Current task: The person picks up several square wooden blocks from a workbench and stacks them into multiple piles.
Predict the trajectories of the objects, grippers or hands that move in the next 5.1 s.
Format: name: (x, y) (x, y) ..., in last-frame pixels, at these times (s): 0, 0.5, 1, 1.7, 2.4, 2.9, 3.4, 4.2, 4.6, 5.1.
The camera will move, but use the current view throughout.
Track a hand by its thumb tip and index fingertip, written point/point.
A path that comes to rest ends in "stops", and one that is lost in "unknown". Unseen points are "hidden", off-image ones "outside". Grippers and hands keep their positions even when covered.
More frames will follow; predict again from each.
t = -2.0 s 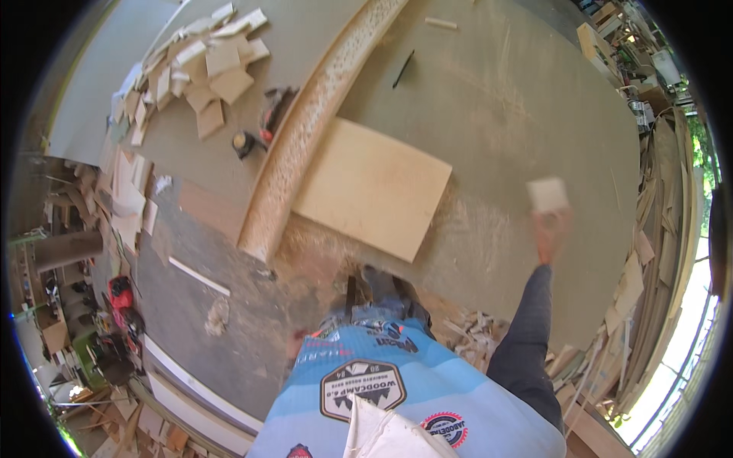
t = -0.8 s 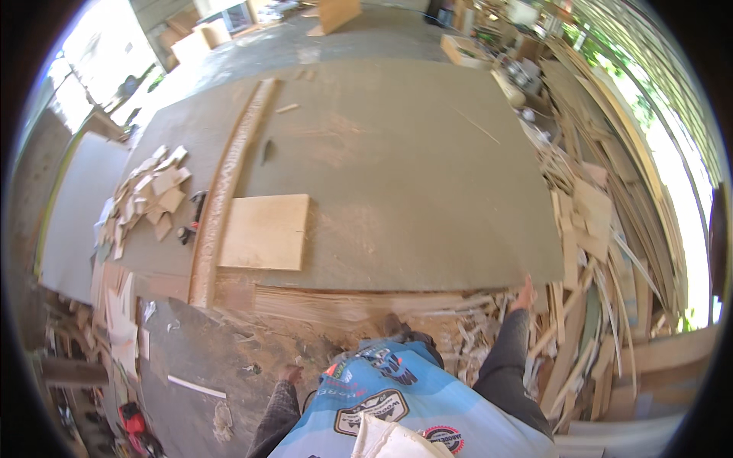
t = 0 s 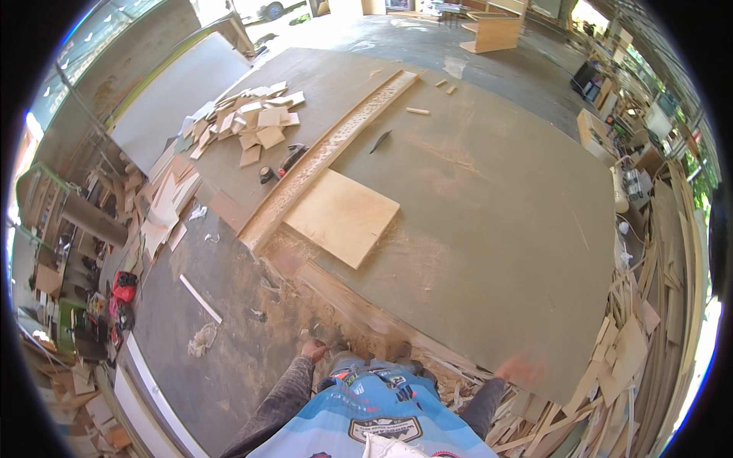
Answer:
large plywood panel: (341, 216) (341, 216) (331, 228) (330, 231) (319, 257) (328, 275) (542, 344) (529, 336) (444, 260) (453, 206)
left hand: (329, 348)/(325, 347) (308, 302)/(311, 302) (320, 273)/(329, 276) (343, 268)/(328, 268) (337, 297)/(326, 291) (311, 321)/(308, 306) (310, 311)/(303, 300) (398, 310)/(395, 286) (294, 398)/(289, 396) (307, 390)/(307, 392)
right hand: (530, 348)/(543, 357) (361, 212)/(384, 179) (350, 237)/(370, 198) (353, 237)/(371, 198) (342, 260)/(357, 221) (350, 282)/(372, 265) (554, 362)/(571, 359) (540, 362)/(545, 359) (474, 269)/(477, 267) (450, 230)/(457, 221)

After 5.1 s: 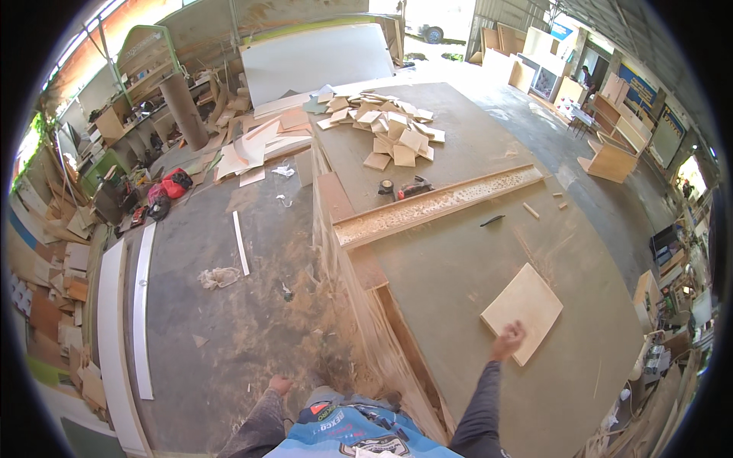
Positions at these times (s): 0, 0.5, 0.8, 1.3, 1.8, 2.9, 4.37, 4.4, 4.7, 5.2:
short stack of square wooden blocks: hidden hidden hidden hidden hidden hidden (337, 107) (338, 109) (349, 138) (342, 135)
square wooden block: hidden hidden hidden hidden hidden hidden (355, 128) (358, 129) (375, 155) (341, 129)
left hand: (293, 382)/(291, 383) (295, 316)/(296, 317) (288, 294)/(290, 297) (239, 269)/(237, 271) (231, 249)/(230, 254) (316, 110)/(317, 100) (332, 124)/(342, 114) (332, 126)/(343, 117) (339, 154)/(358, 146) (332, 147)/(350, 141)
right hand: (508, 325)/(517, 321) (367, 323)/(363, 327) (336, 308)/(333, 315) (300, 219)/(301, 221) (291, 181)/(294, 181) (328, 137)/(338, 136) (356, 149)/(371, 154) (359, 150)/(374, 156) (369, 179)/(389, 180) (330, 156)/(348, 149)

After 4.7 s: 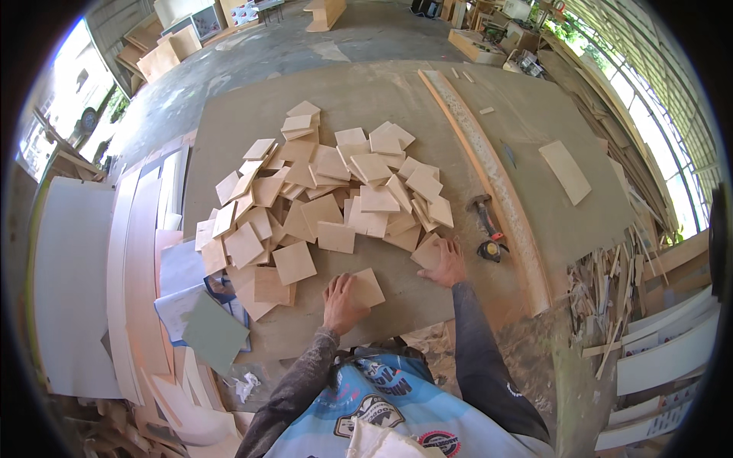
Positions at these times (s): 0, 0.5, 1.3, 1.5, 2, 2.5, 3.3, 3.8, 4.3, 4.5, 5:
short stack of square wooden blocks: (363, 291) (377, 303) (368, 308) (368, 308) (368, 308) (368, 308) (368, 308) (368, 313) (362, 308) (352, 308) (329, 314)
square wooden block: (429, 253) (384, 303) (368, 308) (368, 308) (368, 308) (368, 308) (368, 308) hidden hidden hidden hidden
small bunch of square wooden blocks: (286, 273) (286, 273) (312, 275) (319, 276) (314, 270) (322, 276) (322, 269) (375, 310) (363, 304) (353, 305) (330, 312)
square wooden block: (336, 237) (336, 237) (336, 237) (335, 239) (354, 248) (329, 273) (327, 269) hidden hidden hidden hidden
left hand: (364, 311)/(351, 277) (355, 322)/(348, 288) (316, 285)/(287, 280) (321, 291)/(303, 281) (313, 289)/(302, 273) (328, 308)/(311, 255) (332, 299)/(311, 242) (360, 314)/(326, 291) (364, 332)/(339, 274) (354, 332)/(329, 282) (327, 343)/(304, 292)
right hand: (421, 271)/(436, 244) (391, 327)/(383, 296) (346, 260)/(345, 235) (347, 241)/(341, 226) (373, 249)/(372, 240) (334, 280)/(329, 243) (335, 299)/(329, 263) (395, 327)/(380, 300) (379, 327)/(370, 282) (369, 326)/(354, 282) (338, 332)/(325, 283)

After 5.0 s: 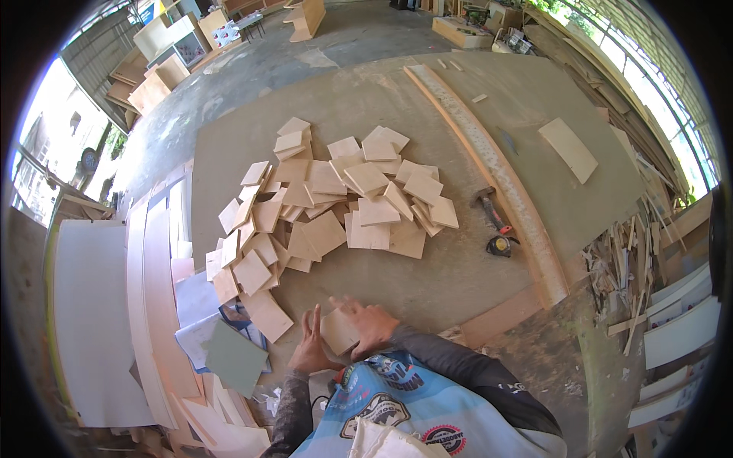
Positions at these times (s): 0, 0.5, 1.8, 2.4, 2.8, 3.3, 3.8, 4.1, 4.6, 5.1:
thick bunch of square wooden blocks: hidden (398, 201) (428, 276) (432, 273) (432, 275) (428, 277) (425, 284) (427, 284) (424, 287) (421, 291)
square wooden block: hidden hidden hidden (449, 247) (449, 247) (441, 232) stops
left hand: (344, 356)/(316, 309) (359, 226)/(347, 229) (415, 310)/(412, 258) (435, 310)/(409, 254) (434, 305)/(409, 263) (395, 271)/(407, 263) (377, 270)/(400, 263) (387, 281)/(398, 267) (398, 280)/(404, 263) (408, 276)/(408, 269)
right hand: (354, 345)/(336, 298) (424, 206)/(444, 198) (437, 301)/(456, 251) (442, 303)/(467, 246) (435, 299)/(468, 252) (429, 310)/(451, 255) (427, 314)/(459, 255) (427, 317)/(451, 256) (427, 320)/(431, 261) (430, 318)/(429, 266)

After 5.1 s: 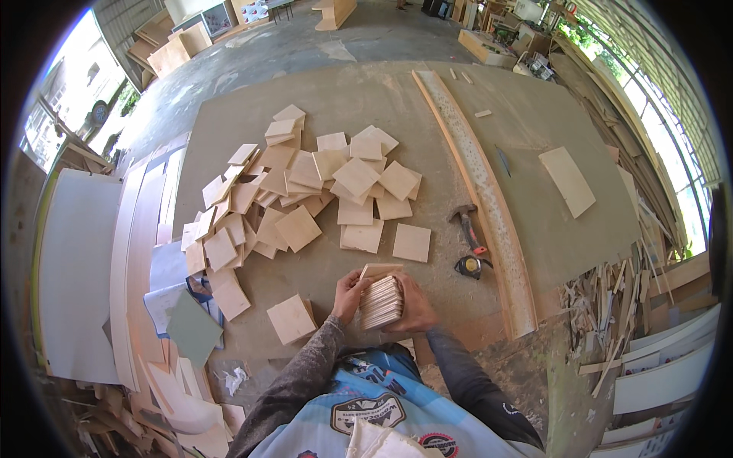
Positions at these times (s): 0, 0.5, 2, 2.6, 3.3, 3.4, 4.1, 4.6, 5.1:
thick bunch of square wooden blocks: (380, 298) (404, 299) (388, 296) (380, 290) (378, 291) (368, 292) (353, 304) (324, 315) (299, 315)
left hand: (370, 280)/(372, 273) (361, 266)/(354, 257) (360, 279)/(377, 270) (342, 283)/(345, 263) (265, 315)/(260, 311) (261, 313)/(257, 309) (287, 320)/(276, 306) (288, 319)/(273, 301) (275, 318)/(279, 306)
right hand: (383, 327)/(391, 274) (419, 314)/(396, 279) (382, 325)/(411, 270) (394, 309)/(405, 258) (398, 309)/(378, 268) (388, 310)/(384, 263) (363, 309)/(363, 295) (337, 316)/(338, 306) (317, 319)/(316, 312)

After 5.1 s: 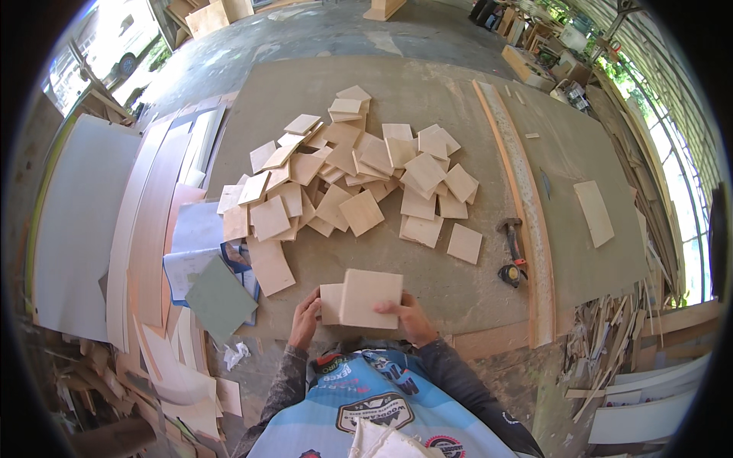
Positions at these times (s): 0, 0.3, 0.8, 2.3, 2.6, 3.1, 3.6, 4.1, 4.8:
short stack of square wooden blocks: (333, 305) (340, 305) (351, 307) stops
thick bunch of square wooden blocks: (372, 299) (333, 307) stops
loose bunch of square wooden blocks: hidden hidden (424, 192) (433, 206) (446, 224) (465, 237) (452, 241) (451, 244) (465, 249)
left hand: (318, 299)/(320, 287) (300, 296)/(319, 289) (279, 297)/(287, 286) (418, 221)/(409, 226) (427, 238)/(400, 238) (432, 250)/(395, 242) (440, 244)/(404, 230) (443, 247)/(413, 237) (433, 244)/(410, 243)
right hand: (378, 305)/(372, 298) (339, 310)/(346, 300) (406, 266)/(408, 264) (442, 208)/(440, 195) (461, 225)/(458, 217) (504, 238)/(502, 228) (449, 265)/(454, 252) (472, 268)/(479, 233) (498, 248)/(498, 239)

